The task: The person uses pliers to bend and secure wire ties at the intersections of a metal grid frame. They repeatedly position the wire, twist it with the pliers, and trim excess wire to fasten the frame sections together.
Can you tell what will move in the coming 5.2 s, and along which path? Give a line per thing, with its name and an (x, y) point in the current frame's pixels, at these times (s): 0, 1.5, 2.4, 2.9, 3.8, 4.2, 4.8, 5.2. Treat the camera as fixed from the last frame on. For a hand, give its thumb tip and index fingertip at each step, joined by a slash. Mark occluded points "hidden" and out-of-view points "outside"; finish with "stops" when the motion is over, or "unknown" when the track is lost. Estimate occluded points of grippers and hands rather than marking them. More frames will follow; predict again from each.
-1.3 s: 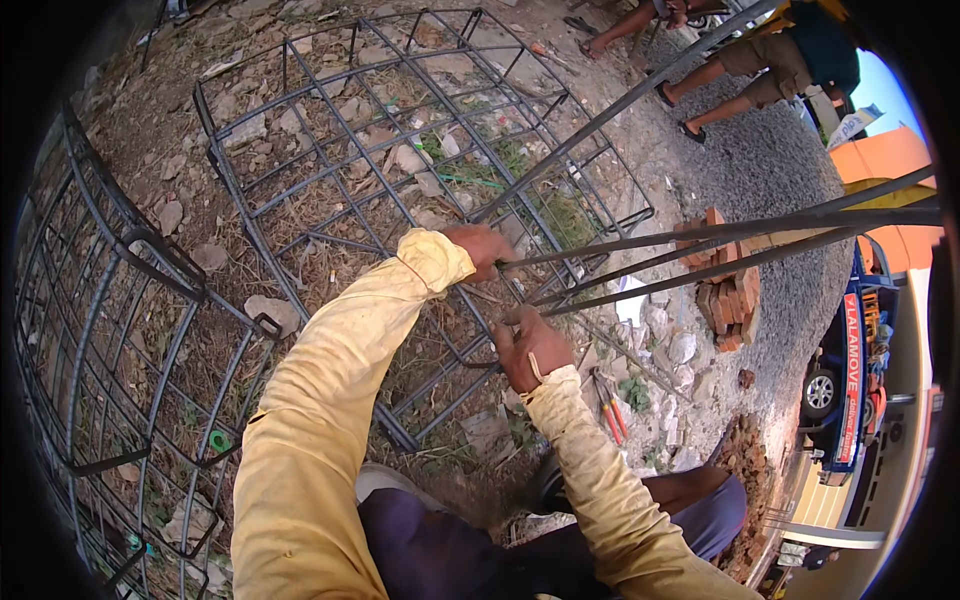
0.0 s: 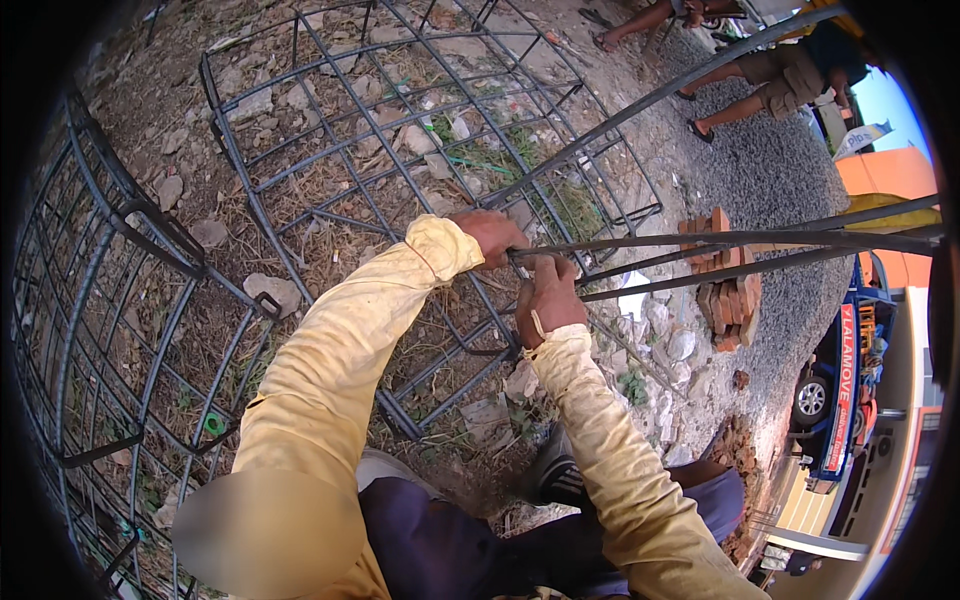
pliers with red-orange handles: (612, 401) (612, 401) (604, 391) (628, 373) (631, 392) (629, 396) (628, 406) (613, 398)
long steel rebar rod: (630, 242) (596, 197) (635, 204) (651, 201) (639, 180) (625, 177) (625, 171) (631, 178)
left hand: (499, 263)/(520, 251) (494, 257)/(506, 252) (661, 221)/(598, 241) (692, 206)/(609, 235) (677, 164)/(603, 209) (674, 144)/(606, 195) stops
right hand: (534, 285)/(537, 261) (584, 364)/(580, 363) (602, 398)/(605, 388) (619, 380)/(622, 372) (628, 406)/(633, 397) (634, 413)/(636, 402) (631, 422)/(635, 412) (632, 426)/(614, 403)

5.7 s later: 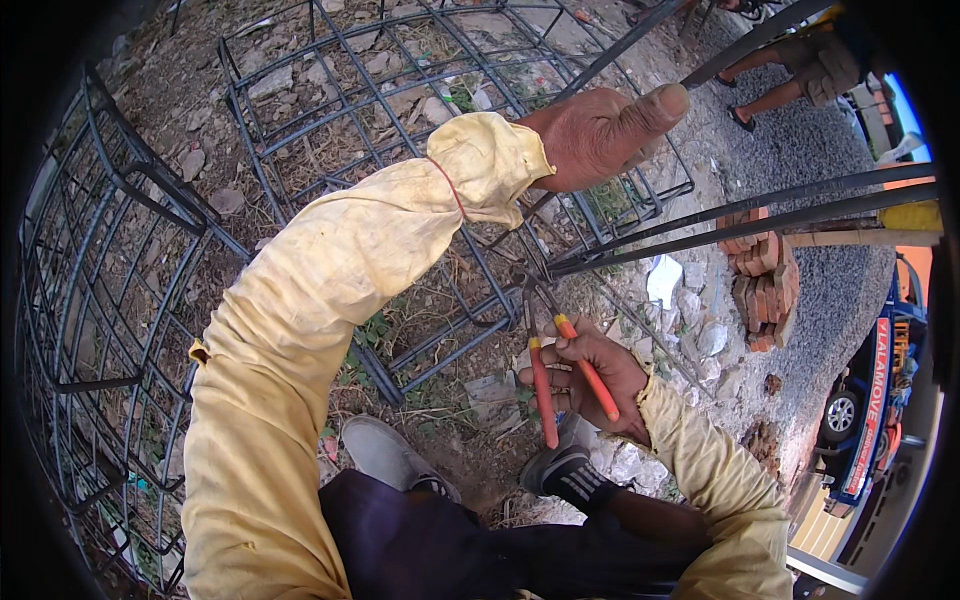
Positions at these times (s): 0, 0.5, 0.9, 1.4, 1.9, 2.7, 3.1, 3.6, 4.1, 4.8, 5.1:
pliers with red-orange handles: (550, 339) (529, 275) (522, 287) (521, 273) (548, 323) (500, 284) (500, 285) (500, 279) (512, 280) (516, 289) (501, 283)
long steel rebar rod: (630, 120) (630, 123) (617, 116) (616, 107) (614, 107) (623, 113) (622, 114) (617, 118) (623, 116) (630, 128) (638, 134)
left hand: (679, 99)/(610, 152) (678, 99)/(618, 165) (672, 84)/(609, 153) (664, 78)/(601, 154) (667, 81)/(596, 155) (662, 89)/(603, 152) (665, 92)/(590, 153) (664, 91)/(596, 153) (667, 94)/(589, 158) (690, 117)/(595, 173) (699, 128)/(603, 180)
right hand: (561, 348)/(552, 333) (534, 256)/(538, 265) (530, 269)/(529, 280) (524, 254)/(528, 267) (556, 335)/(545, 325) (505, 289)/(500, 280) (499, 282)/(488, 288) (507, 277)/(490, 283) (506, 292)/(504, 292) (507, 314)/(518, 311) (518, 283)/(470, 283)

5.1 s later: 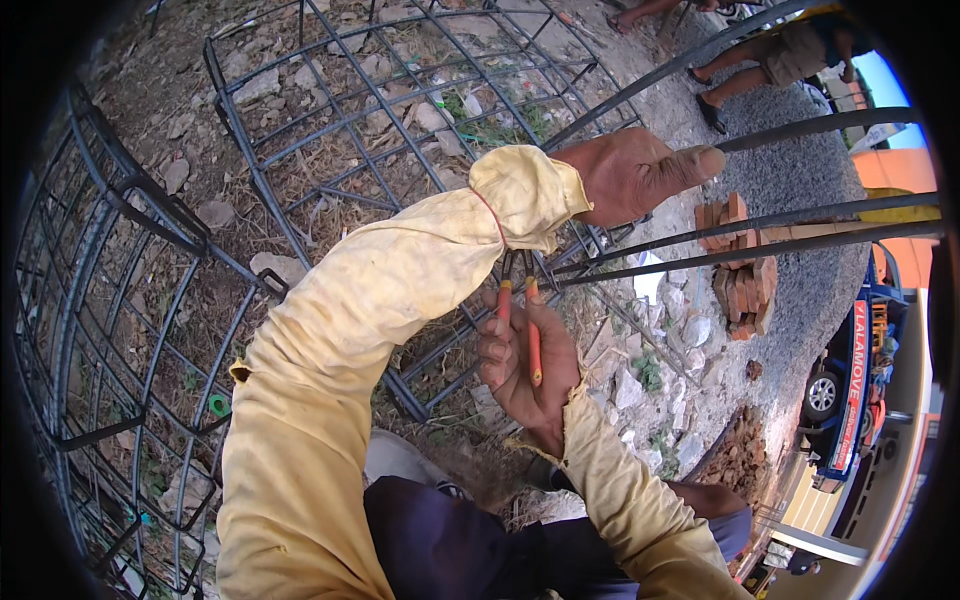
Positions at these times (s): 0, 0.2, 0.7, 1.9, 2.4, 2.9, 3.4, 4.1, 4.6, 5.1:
pliers with red-orange handles: (519, 297) (502, 303) (502, 288) (473, 280) (407, 297) (461, 283) (484, 285) (450, 274) (418, 309) (436, 306)
long steel rebar rod: (660, 165) (650, 168) (643, 169) (641, 149) (591, 155) (627, 151) (631, 168) stops
left hand: (718, 167)/(622, 203) (710, 168)/(615, 204) (687, 157)/(624, 190) (668, 113)/(611, 165) (626, 91)/(594, 145) (662, 117)/(607, 155) (533, 207)/(462, 207) (474, 280)/(452, 292) (457, 282)/(443, 299) (432, 289)/(406, 259)
right hand: (536, 297)/(489, 298) (514, 305)/(476, 317) (538, 299)/(497, 300) (450, 281)/(438, 288) (399, 284)/(391, 304) (441, 272)/(426, 289) (467, 275)/(460, 292) (370, 375)/(366, 392) (416, 349)/(415, 373) (356, 328)/(359, 362)

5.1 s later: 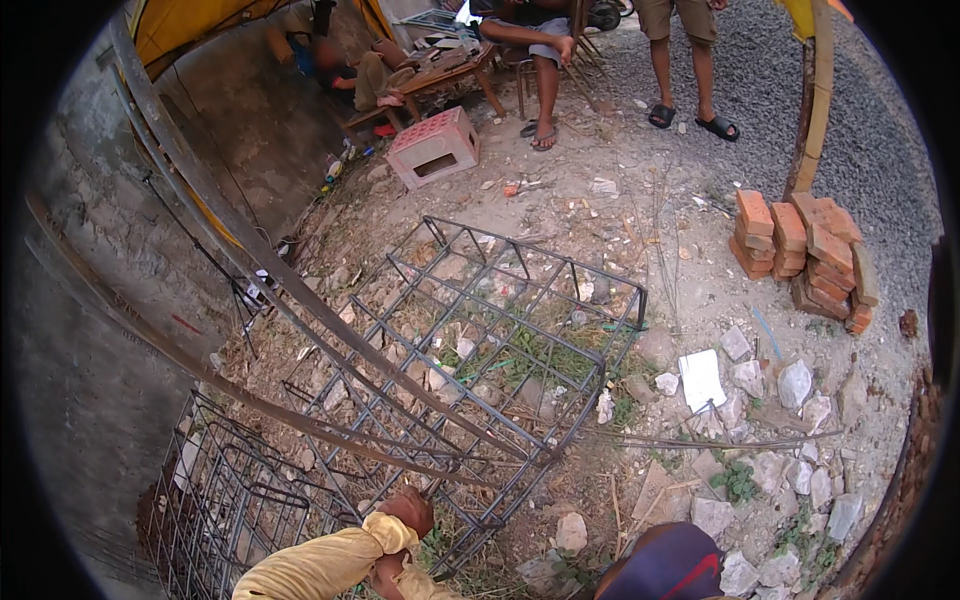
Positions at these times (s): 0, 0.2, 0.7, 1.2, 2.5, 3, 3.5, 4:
pliers with red-orange handles: (406, 521) (412, 520) (427, 516) hidden hidden (401, 513) (366, 524) (365, 531)
left hand: (434, 508)/(411, 494) (443, 511)/(410, 501) (454, 497)/(435, 518) (430, 502)/(422, 498) (439, 511)/(414, 477) (429, 506)/(408, 493) (347, 489)/(356, 500) (329, 518)/(334, 519)
right hand: (372, 536)/(379, 552) (380, 530)/(384, 546) (398, 517)/(396, 532) (378, 525)/(375, 529) (375, 536)/(357, 533) (384, 533)/(357, 541) (359, 545)/(361, 549) (350, 531)/(343, 519)

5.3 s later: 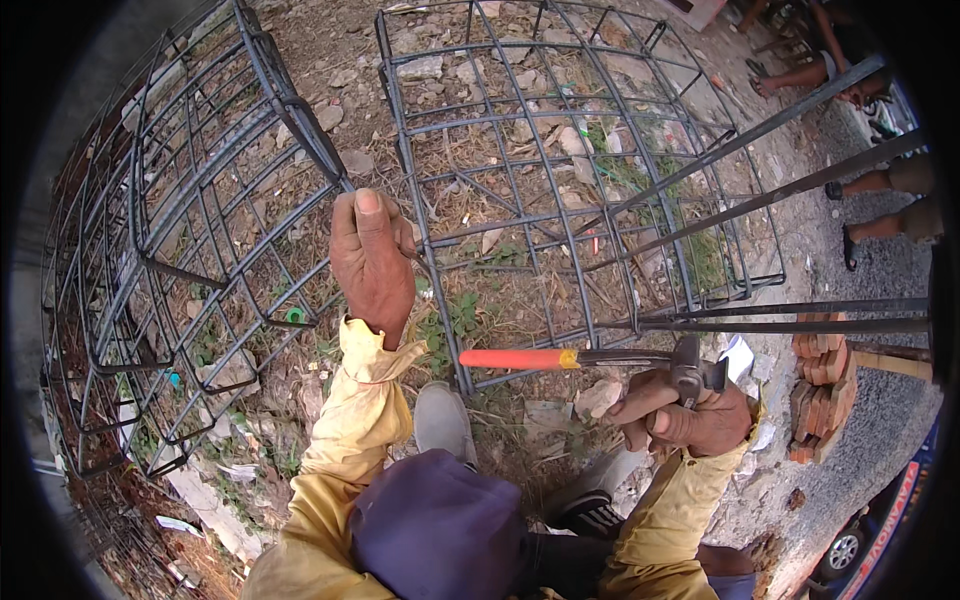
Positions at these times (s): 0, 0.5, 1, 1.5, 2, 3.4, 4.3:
pliers with red-orange handles: (615, 363) (642, 426) (627, 400) stops
long steel rebar rod: (720, 217) (720, 217) (720, 217) (720, 217) (720, 217) (686, 226) (694, 261)
thin piece of tie wire: hidden hidden hidden (688, 367) (547, 339) (510, 268) (500, 287)
left hand: (370, 194)/(395, 214) (512, 182)/(525, 216) (401, 85)/(446, 112) (509, 291)/(523, 302) (459, 342)/(476, 335) (489, 272)/(479, 257) (480, 295)/(470, 286)
right hand: (660, 431)/(616, 416) (637, 438)/(636, 411) (703, 337)/(678, 350) (678, 427)/(672, 406) (625, 336)/(629, 321) (693, 226)/(677, 234) (727, 258)/(676, 266)

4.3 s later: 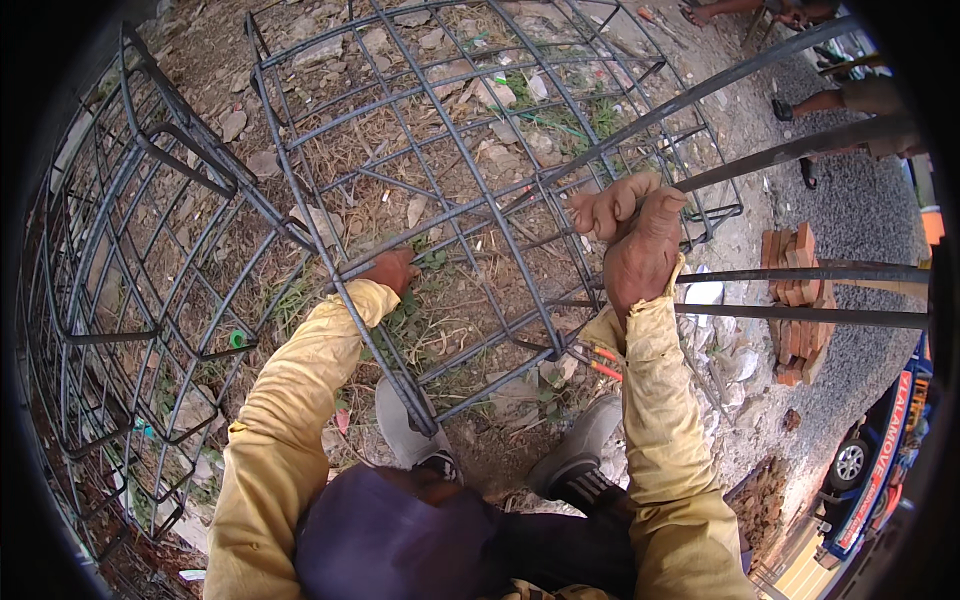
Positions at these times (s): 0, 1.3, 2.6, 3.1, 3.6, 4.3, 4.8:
long steel rebar rod: (638, 202) (609, 214) (605, 177) (611, 179) (609, 182) (613, 193) (625, 191)
left hand: (413, 274)/(401, 266) (409, 250)/(404, 258) (414, 276)/(408, 255) (415, 285)/(407, 246) (413, 276)/(415, 263) (405, 265)/(402, 258) (409, 277)/(405, 259)
right hand: (678, 191)/(617, 209) (691, 214)/(626, 225) (678, 148)/(620, 190) (682, 147)/(625, 184) (684, 147)/(626, 185) (686, 166)/(626, 196) (680, 171)/(628, 205)

